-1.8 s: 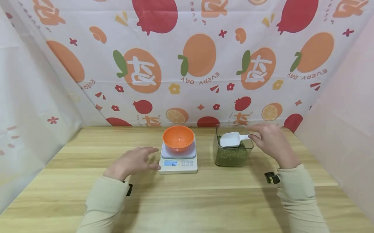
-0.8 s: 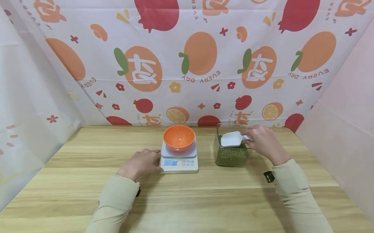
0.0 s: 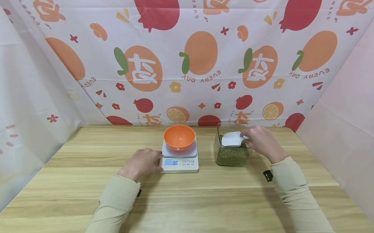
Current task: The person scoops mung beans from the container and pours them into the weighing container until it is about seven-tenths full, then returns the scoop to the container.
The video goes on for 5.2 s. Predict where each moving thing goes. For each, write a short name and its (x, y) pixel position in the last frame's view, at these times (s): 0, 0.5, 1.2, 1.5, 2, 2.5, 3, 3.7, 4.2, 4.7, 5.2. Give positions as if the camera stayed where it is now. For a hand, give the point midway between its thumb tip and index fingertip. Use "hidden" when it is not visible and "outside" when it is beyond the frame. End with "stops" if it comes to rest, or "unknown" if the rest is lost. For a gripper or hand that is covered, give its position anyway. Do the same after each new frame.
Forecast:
white plastic scoop: (233, 138) (233, 138) (236, 135) (237, 135) (239, 136) (240, 139) (240, 140) (236, 142) (234, 142) (232, 143) (231, 144)
right hand: (233, 139) (233, 138) (236, 134) (237, 133) (238, 133) (238, 135) (237, 135) (231, 136) (229, 136) (227, 136) (224, 137)

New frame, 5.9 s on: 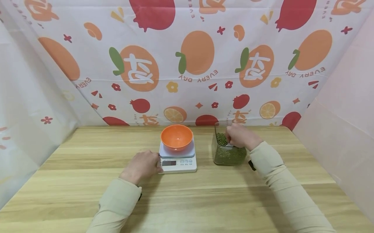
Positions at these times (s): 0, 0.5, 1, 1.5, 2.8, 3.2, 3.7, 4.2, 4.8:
white plastic scoop: (229, 146) (229, 146) (228, 147) (227, 147) (226, 144) (227, 141) (227, 140) (227, 138) (228, 136)

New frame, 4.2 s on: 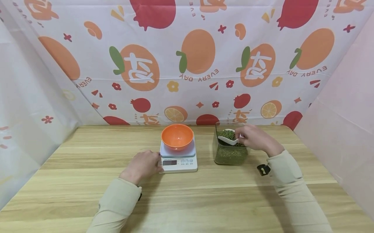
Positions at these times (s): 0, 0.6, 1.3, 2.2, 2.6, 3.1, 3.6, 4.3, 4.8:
white plastic scoop: (228, 137) (229, 136) (232, 133) (234, 133) (232, 130) (229, 127) (224, 125) (216, 123) (211, 122)
right hand: (229, 141) (229, 141) (233, 141) (235, 140) (233, 138) (230, 135) (225, 133) (217, 131) (212, 129)

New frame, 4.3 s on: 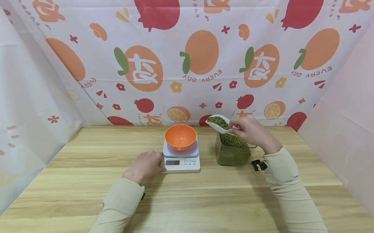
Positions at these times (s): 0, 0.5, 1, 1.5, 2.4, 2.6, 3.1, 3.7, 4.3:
white plastic scoop: (219, 124) (214, 123) (210, 122) (202, 127) (196, 131) (196, 129) (197, 125) (195, 122) (195, 119)
right hand: (220, 131) (215, 129) (211, 130) (203, 132) (195, 134) (194, 133) (196, 125) (195, 121) (196, 118)

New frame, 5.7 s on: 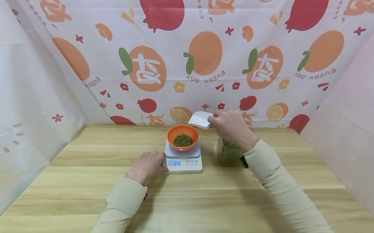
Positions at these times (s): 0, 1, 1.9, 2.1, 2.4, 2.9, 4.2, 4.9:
white plastic scoop: (201, 120) (214, 116) (222, 117) (223, 117) (224, 119) (228, 121) (236, 128) (238, 133)
right hand: (201, 123) (215, 121) (223, 120) (223, 121) (225, 122) (229, 123) (235, 127) (236, 132)

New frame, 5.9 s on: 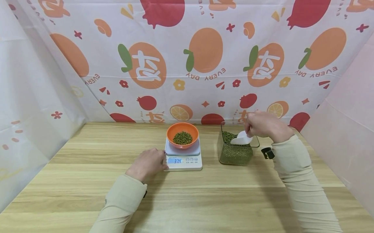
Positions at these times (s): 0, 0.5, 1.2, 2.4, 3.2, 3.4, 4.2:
white plastic scoop: (243, 138) (245, 141) (243, 145) (236, 146) (234, 147) stops
right hand: (240, 135) (242, 138) (241, 141) (233, 142) (230, 143) stops

